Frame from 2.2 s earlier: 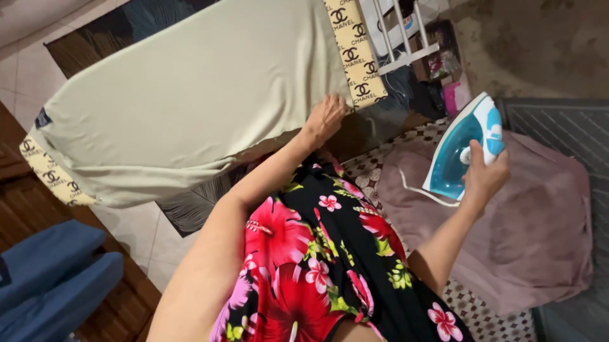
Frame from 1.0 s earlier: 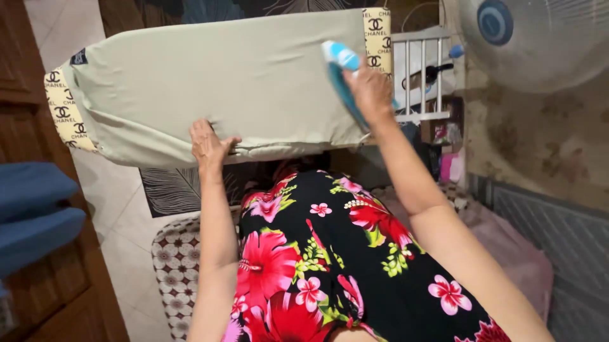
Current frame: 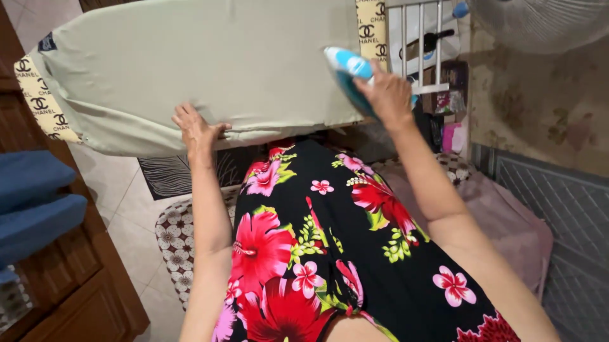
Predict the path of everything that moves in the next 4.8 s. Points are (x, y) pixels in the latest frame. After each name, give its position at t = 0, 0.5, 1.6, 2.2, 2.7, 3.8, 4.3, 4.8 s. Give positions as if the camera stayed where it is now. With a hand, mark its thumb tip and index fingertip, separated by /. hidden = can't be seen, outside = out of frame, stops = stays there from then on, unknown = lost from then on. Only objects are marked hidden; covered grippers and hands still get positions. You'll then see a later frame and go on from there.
blue and white steam iron: (357, 81) (439, 49) (445, 55) (445, 55) (445, 55) (292, 94) (286, 88) (235, 94)
pale green button-up shirt: (209, 71) (209, 71) (230, 81) (234, 83) (231, 73) (226, 81) (224, 76) (220, 74)
left hand: (230, 125)/(193, 107) (209, 123)/(202, 118) (272, 148)/(261, 149) (274, 118)/(270, 125) (269, 108)/(263, 92) (217, 134)/(217, 135) (214, 132)/(214, 132) (202, 135)/(209, 130)
right hand: (356, 78)/(373, 61) (434, 36)/(457, 28) (340, 143)/(350, 136) (351, 111)/(349, 108) (430, 52)/(443, 41) (295, 107)/(292, 89) (297, 97)/(297, 77) (229, 106)/(228, 82)

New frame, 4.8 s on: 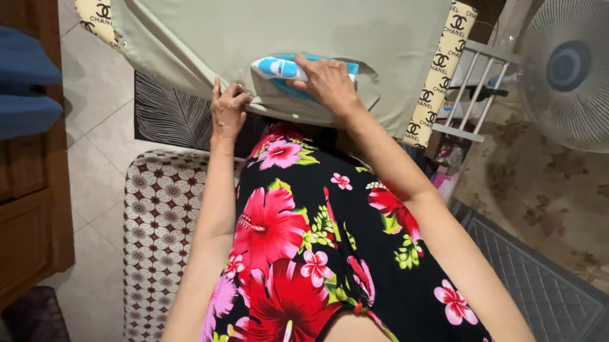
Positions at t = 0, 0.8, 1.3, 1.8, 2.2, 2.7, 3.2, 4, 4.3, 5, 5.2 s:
blue and white steam iron: (303, 73) (293, 79) (350, 99) (432, 62) (343, 83) (445, 38) (376, 30) (476, 91) (473, 96) (485, 102) (485, 102)
pale green button-up shirt: (276, 46) (285, 50) (281, 48) (275, 42) (277, 41) (272, 32) (277, 29) (291, 47) (289, 54) (275, 65) (273, 65)
left hand: (242, 99)/(252, 97) (239, 100)/(244, 98) (243, 100)/(248, 96) (240, 103)/(249, 97) (240, 103)/(248, 96) (243, 99)/(249, 101) (243, 102)/(251, 96) (188, 79)/(158, 72) (178, 75)/(163, 89) (235, 89)/(237, 86) (234, 86)/(237, 84)
right hand: (292, 82)/(302, 60) (281, 90)/(291, 71) (352, 104)/(363, 89) (435, 51)/(458, 42) (336, 90)/(346, 72) (451, 20)/(472, 13) (377, 21)/(396, 14) (485, 81)/(499, 82) (490, 84)/(512, 84) (231, 143)/(257, 92) (243, 112)/(251, 80)

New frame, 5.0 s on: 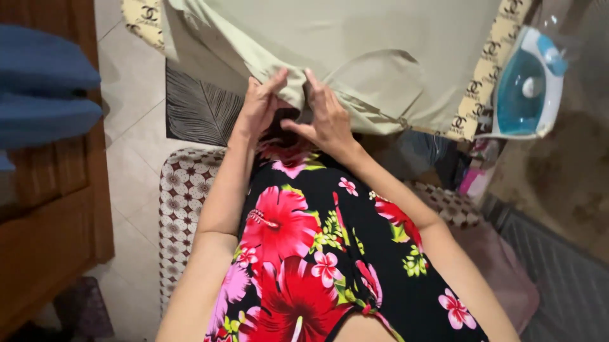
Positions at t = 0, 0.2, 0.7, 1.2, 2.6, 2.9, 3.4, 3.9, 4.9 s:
pale green button-up shirt: (319, 52) (318, 51) (308, 52) (315, 38) (347, 39) (344, 32) (347, 26) (327, 7) (313, 18)
left hand: (284, 72)/(285, 70) (287, 67)/(289, 65) (270, 37)/(266, 43) (247, 3)/outside outside outside outside outside outside
right hand: (281, 123)/(308, 72) (291, 94)/(303, 60) (435, 79)/(426, 78) (463, 51)/(460, 42) (502, 8)/(515, 2) (504, 11)/(526, 3) (494, 14)/(512, 9) (460, 74)/(470, 78) outside

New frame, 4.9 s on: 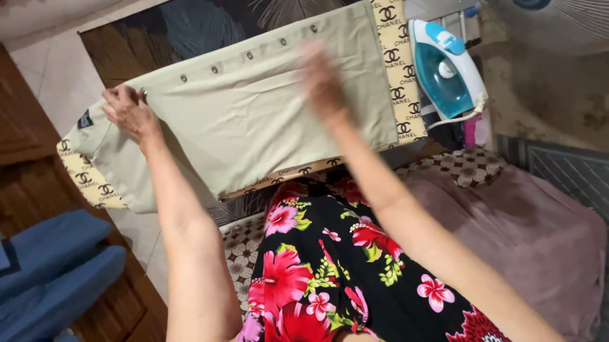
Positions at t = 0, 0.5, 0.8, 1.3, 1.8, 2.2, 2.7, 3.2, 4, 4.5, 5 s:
pale green button-up shirt: (243, 109) (266, 130) stops
spray bottle with black nozzle: hidden hidden hidden (487, 68) (481, 83) (485, 77) (601, 167) (428, 178) (416, 114) (348, 142) (327, 141)
left hand: (139, 89)/(134, 93) (211, 113)/(205, 107) (249, 119)/(235, 94) (269, 113)/(245, 87) (414, 89)/(400, 61) (384, 147)/(366, 124) (331, 178)/(311, 153) (304, 195)/(296, 180) (293, 239)/(289, 240) (294, 244)/(293, 237) (297, 244)/(293, 239)
right hand: (305, 69)/(298, 61) (270, 102)/(269, 73) (332, 74)/(338, 48) (454, 128)/(458, 112) (498, 83)/(495, 69) (487, 77)/(495, 73) outside (424, 150)/(424, 149) (400, 89)/(405, 91) (319, 149)/(331, 130) (293, 147)/(308, 135)

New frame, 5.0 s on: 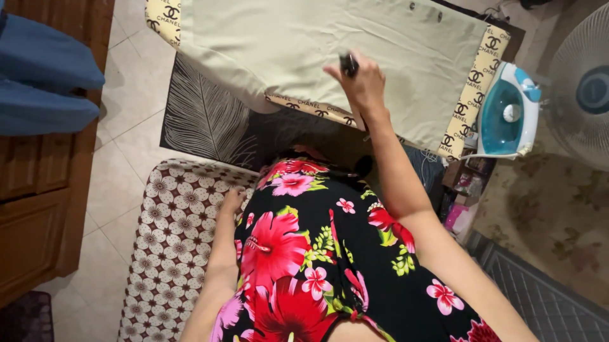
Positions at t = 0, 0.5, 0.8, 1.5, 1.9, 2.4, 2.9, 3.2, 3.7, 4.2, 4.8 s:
spray bottle with black nozzle: (353, 84) (360, 89) (394, 113) (413, 122) (448, 132) (471, 144) (392, 163) (423, 180) (438, 159) (508, 133) (481, 92)
left hand: (246, 193)/(244, 188) (246, 198)/(245, 193) (244, 189)/(242, 185) (241, 191)/(240, 190) (251, 174)/(245, 177) (244, 186)/(246, 177) (247, 181)/(242, 178) (253, 181)/(247, 181) (277, 168)/(271, 169) (300, 173)/(292, 172) (295, 188)/(288, 187)
right hand: (323, 66)/(342, 65) (331, 74)/(347, 74) (369, 94)/(392, 95) (396, 95)/(415, 109) (448, 102)/(461, 108) (483, 112)/(486, 134) (384, 148)/(395, 158) (414, 161)/(428, 172) (435, 132)/(452, 143) (522, 122)/(531, 113) (497, 92)/(516, 70)

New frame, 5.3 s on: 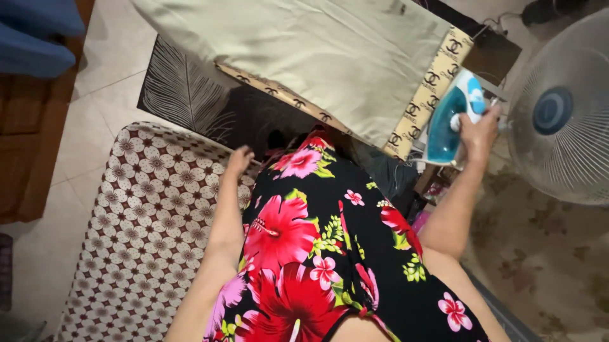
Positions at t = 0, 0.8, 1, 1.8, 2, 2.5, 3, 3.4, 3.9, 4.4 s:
blue and white steam iron: (455, 119) (279, 116) (222, 105) (121, 47) (125, 19) (117, 6) outside outside outside outside
pale green button-up shirt: (300, 48) (300, 48) (208, 47) (214, 47) (214, 43) (216, 40) (228, 45) (217, 42) (219, 33) (231, 34)
spray bottle with black nozzle: (454, 119) (453, 136) stops
left hand: (255, 153)/(249, 147) (139, 28)/(121, 16) (128, 25)/(111, 13) (145, 15)/(137, 20) (147, 16)/(138, 21) (161, 37)/(140, 31) (171, 40)/(153, 36) (154, 41)/(151, 41) (159, 37)/(153, 40) (162, 39)/(153, 39)
right hand: (461, 116)/(484, 110) (347, 128)/(358, 110) (309, 122)/(312, 104) (226, 91)/(228, 73) (255, 64)/(262, 48) (245, 44)/(258, 19) outside outside (186, 19)/outside outside

